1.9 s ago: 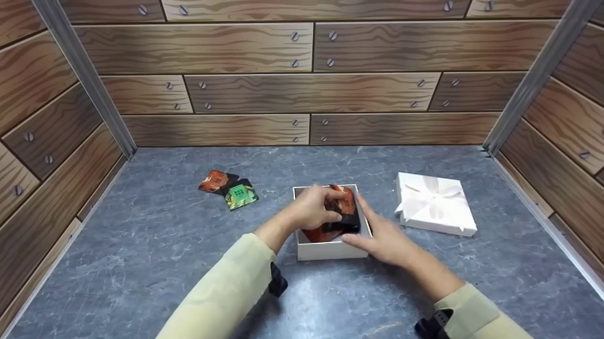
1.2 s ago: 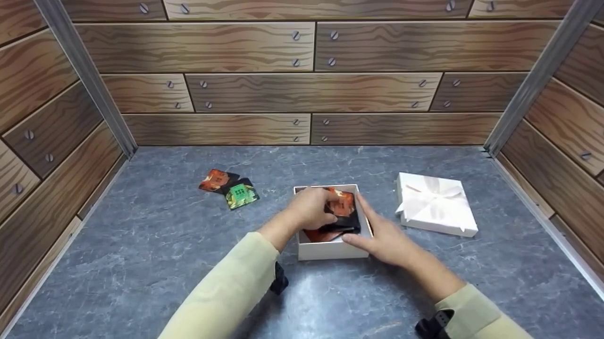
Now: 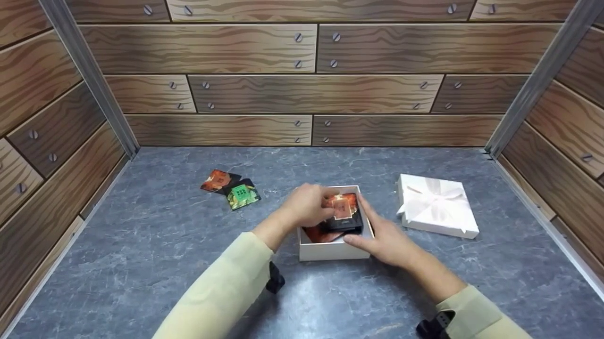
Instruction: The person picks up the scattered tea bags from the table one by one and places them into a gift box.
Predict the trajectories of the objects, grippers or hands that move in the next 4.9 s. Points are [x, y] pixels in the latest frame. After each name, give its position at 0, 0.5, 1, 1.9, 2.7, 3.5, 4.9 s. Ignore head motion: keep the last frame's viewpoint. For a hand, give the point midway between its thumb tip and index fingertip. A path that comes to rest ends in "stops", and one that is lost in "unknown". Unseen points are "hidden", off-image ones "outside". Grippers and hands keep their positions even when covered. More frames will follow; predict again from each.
left hand: [347, 206] [288, 172] [232, 179] [240, 193] [247, 195] [248, 194] [246, 181]

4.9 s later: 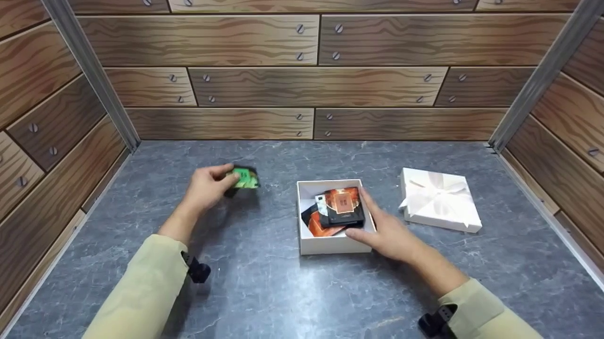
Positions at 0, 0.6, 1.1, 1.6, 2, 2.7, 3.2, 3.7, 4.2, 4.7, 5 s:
green and black tea bag: [243, 177] [304, 178] [337, 193] [345, 200] stops
left hand: [247, 174] [307, 178] [341, 191] [350, 201] [352, 205] [349, 208] [348, 199] [278, 150] [224, 169] [230, 181] [232, 184]

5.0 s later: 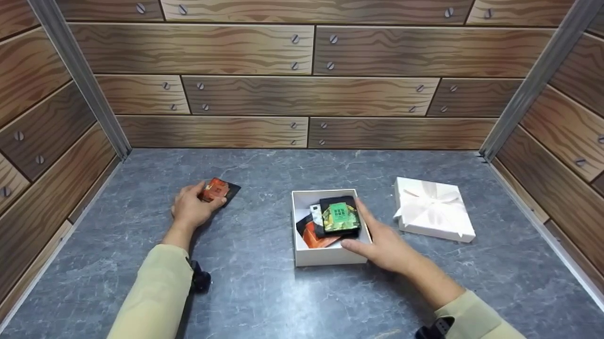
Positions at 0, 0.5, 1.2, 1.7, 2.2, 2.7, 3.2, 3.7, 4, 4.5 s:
orange and black tea bag: [220, 191] [218, 190] [216, 192] [211, 195] [225, 183] [281, 179] [320, 195] [337, 208] [341, 210] [341, 213]
left hand: [225, 193] [223, 194] [223, 195] [221, 195] [229, 184] [282, 182] [322, 198] [339, 206] [341, 208] [343, 209]

